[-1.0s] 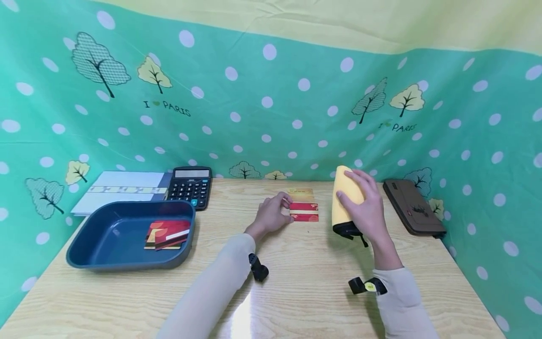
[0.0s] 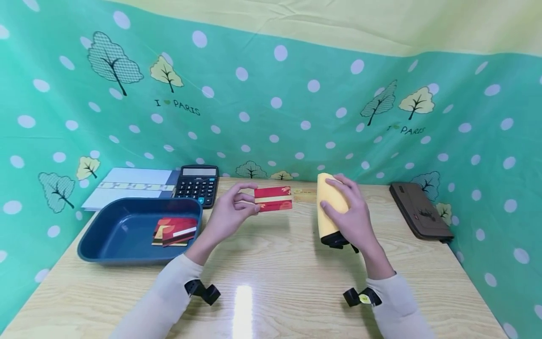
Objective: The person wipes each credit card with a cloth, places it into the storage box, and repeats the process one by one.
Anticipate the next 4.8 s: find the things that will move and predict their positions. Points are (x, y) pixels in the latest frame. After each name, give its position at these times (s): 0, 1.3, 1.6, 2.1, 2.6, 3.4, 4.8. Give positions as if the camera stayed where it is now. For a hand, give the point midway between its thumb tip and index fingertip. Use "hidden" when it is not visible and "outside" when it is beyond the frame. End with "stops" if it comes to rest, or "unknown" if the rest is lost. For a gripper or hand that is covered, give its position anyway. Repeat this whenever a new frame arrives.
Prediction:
folded yellow cloth: (334, 209) (305, 222) (302, 224) (292, 232) (290, 234) (310, 220) (316, 217)
red credit card: (273, 199) (279, 205) (280, 206) (271, 208) (269, 207) (278, 208) (274, 203)
left hand: (255, 197) (261, 203) (263, 205) (267, 209) (268, 211) (261, 207) (255, 203)
right hand: (322, 192) (291, 209) (288, 210) (277, 219) (275, 220) (298, 204) (304, 202)

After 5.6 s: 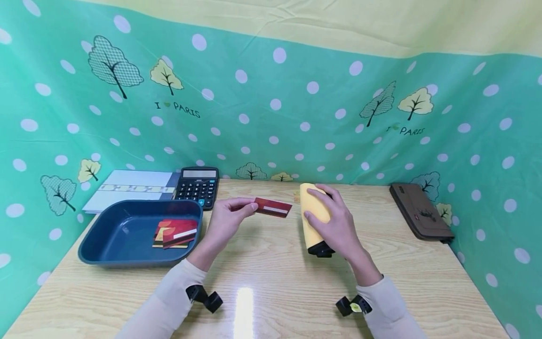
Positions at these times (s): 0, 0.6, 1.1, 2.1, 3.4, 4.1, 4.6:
folded yellow cloth: (316, 218) (314, 220) (305, 224) (289, 235) (318, 217) stops
red credit card: (273, 207) (270, 203) (275, 205) (269, 209) (278, 206) (213, 193) (170, 208)
left hand: (253, 203) (251, 199) (257, 202) (267, 210) (256, 201) (189, 188) (144, 204)
right hand: (304, 203) (302, 204) (292, 210) (274, 223) (306, 201) stops

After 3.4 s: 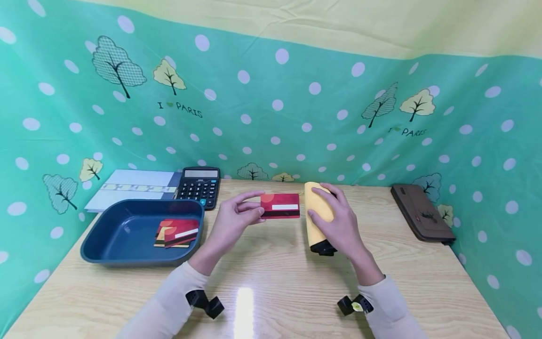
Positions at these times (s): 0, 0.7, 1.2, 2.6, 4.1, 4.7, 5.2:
folded yellow cloth: (319, 218) (322, 217) (323, 216) (323, 217) (351, 207) stops
red credit card: (279, 206) (215, 192) (172, 208) (179, 229) stops
gold credit card: (302, 197) (302, 197) (302, 197) (302, 197) (302, 197) (313, 194) (313, 195)
left hand: (258, 201) (192, 187) (146, 203) (159, 216) (288, 193) (296, 195) (297, 198)
right hand: (308, 201) (311, 200) (311, 200) (312, 200) (344, 187) stops

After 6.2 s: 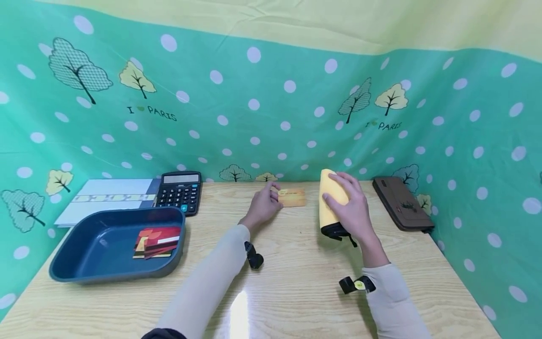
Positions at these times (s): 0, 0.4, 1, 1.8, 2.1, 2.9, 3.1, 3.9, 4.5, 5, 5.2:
folded yellow cloth: (334, 203) (331, 204) (310, 212) (290, 222) (287, 225) (276, 235) (274, 237) (289, 224) (299, 219) stops
gold credit card: (291, 197) (274, 200) (248, 197) (254, 203) (256, 205) (251, 214) (250, 215) (258, 212) (252, 204) stops
left hand: (278, 198) (259, 200) (231, 199) (237, 205) (240, 207) (248, 213) (249, 213) (242, 211) (235, 208) stops
right hand: (325, 185) (321, 185) (298, 196) (278, 209) (274, 212) (261, 222) (258, 224) (276, 210) (286, 203) stops

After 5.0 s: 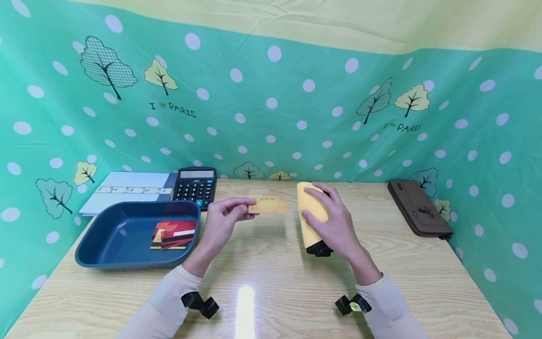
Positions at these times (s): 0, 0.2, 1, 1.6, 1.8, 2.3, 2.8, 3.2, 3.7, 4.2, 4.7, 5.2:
folded yellow cloth: (313, 218) (313, 217) (313, 219) (313, 219) (312, 219) (302, 225) (295, 229) (287, 236) (288, 235) (309, 220) (316, 216) (317, 216)
gold credit card: (268, 204) (268, 200) (261, 204) (262, 205) (264, 206) (269, 208) (270, 212) (265, 214) (266, 214) (276, 210) (269, 203) (210, 196)
left hand: (247, 204) (247, 203) (242, 200) (242, 200) (243, 201) (250, 203) (258, 208) (260, 210) (261, 211) (256, 207) (247, 199) (186, 190)
right hand: (302, 202) (302, 202) (301, 202) (301, 203) (300, 203) (290, 210) (281, 215) (272, 223) (273, 221) (297, 204) (304, 200) (304, 199)

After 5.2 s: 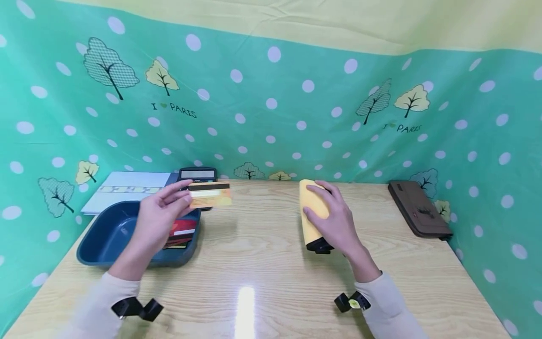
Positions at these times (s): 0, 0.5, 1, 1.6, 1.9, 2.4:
folded yellow cloth: (316, 216) (317, 215) (318, 214) (319, 215) (322, 214) (350, 227)
gold credit card: (210, 195) (173, 209) (167, 219) (177, 224) (179, 222) (164, 238)
left hand: (187, 189) (148, 201) (145, 210) (161, 215) (162, 214) (163, 209)
right hand: (303, 199) (305, 198) (306, 197) (308, 197) (312, 196) (338, 210)

